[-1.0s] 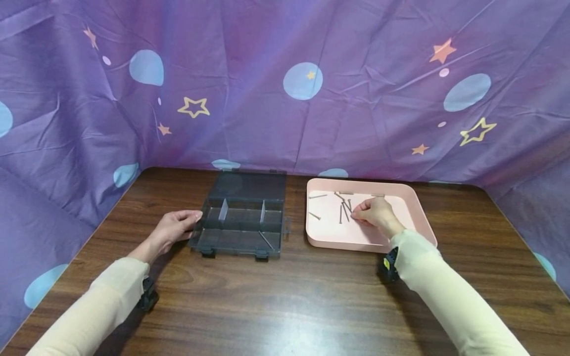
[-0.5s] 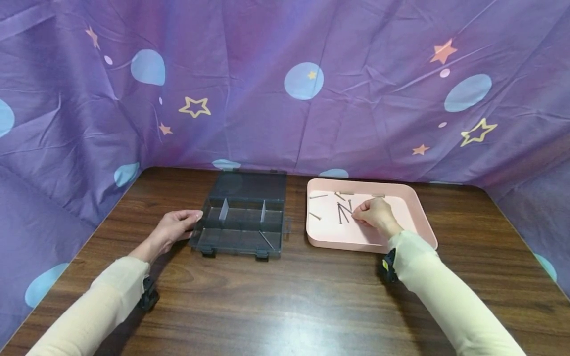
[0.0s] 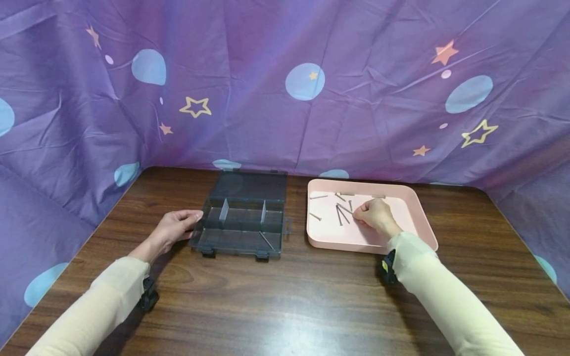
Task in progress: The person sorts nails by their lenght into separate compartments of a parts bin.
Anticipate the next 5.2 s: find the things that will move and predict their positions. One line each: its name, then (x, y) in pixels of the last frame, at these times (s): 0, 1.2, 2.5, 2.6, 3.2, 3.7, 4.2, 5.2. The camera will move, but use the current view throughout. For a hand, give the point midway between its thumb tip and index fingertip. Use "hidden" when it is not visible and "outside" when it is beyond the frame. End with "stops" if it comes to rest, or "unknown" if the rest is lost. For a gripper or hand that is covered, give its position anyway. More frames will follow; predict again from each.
long steel nail: (347, 209) (348, 208) (350, 206) (351, 206) (350, 206) (335, 198) (310, 197) (275, 209)
right hand: (363, 216) (361, 214) (362, 212) (362, 212) (360, 209) (347, 207) (327, 207) (294, 218)

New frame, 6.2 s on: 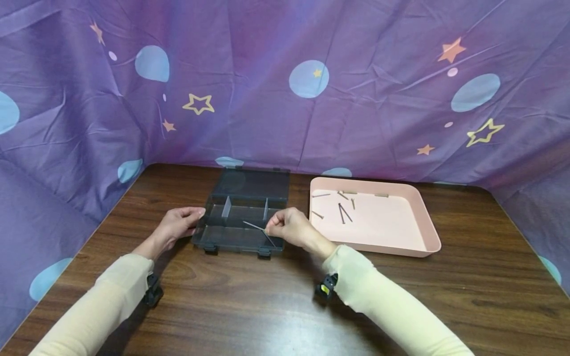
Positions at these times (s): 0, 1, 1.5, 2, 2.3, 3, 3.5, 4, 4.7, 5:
long steel nail: (255, 226) (254, 241) stops
right hand: (276, 229) (273, 241) (277, 234) (308, 211) (339, 201) (357, 207) (356, 213) stops

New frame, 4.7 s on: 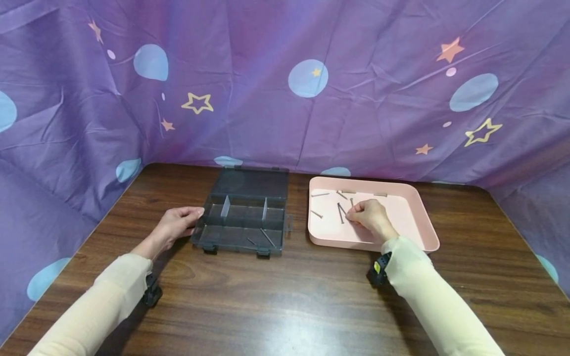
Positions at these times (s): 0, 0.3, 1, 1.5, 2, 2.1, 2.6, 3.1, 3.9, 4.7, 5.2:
long steel nail: (344, 211) (344, 210) (344, 210) (344, 209) (344, 208) (344, 208) (344, 206) (341, 197) (306, 190) (273, 202) (264, 212)
right hand: (356, 215) (356, 216) (358, 216) (356, 214) (357, 212) (357, 212) (357, 211) (351, 205) (319, 201) (288, 213) (280, 220)

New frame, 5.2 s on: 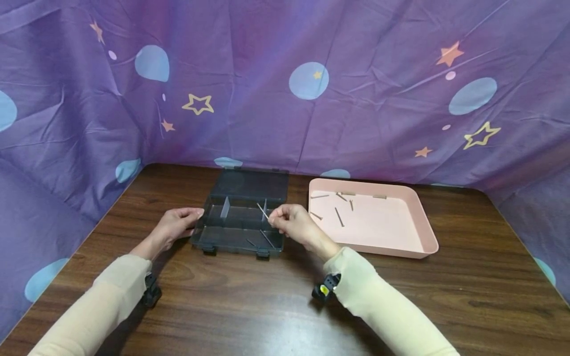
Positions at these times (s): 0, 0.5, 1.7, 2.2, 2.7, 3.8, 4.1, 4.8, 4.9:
long steel nail: (264, 213) (257, 220) (250, 235) (253, 244) (251, 248) stops
right hand: (279, 221) (273, 227) (269, 238) (268, 240) (269, 237) (329, 205) (337, 206) (349, 211) (349, 212)

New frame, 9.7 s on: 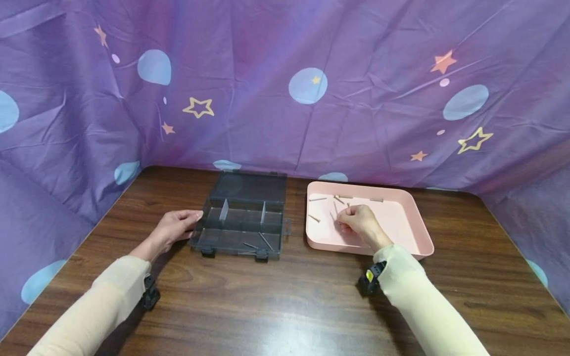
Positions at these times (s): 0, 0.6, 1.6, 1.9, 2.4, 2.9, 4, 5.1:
long steel nail: (337, 212) (326, 205) (303, 199) (298, 200) (290, 204) (277, 211) (257, 223) (253, 233)
right hand: (345, 218) (335, 211) (313, 207) (308, 207) (299, 210) (288, 217) (270, 227) (269, 237)

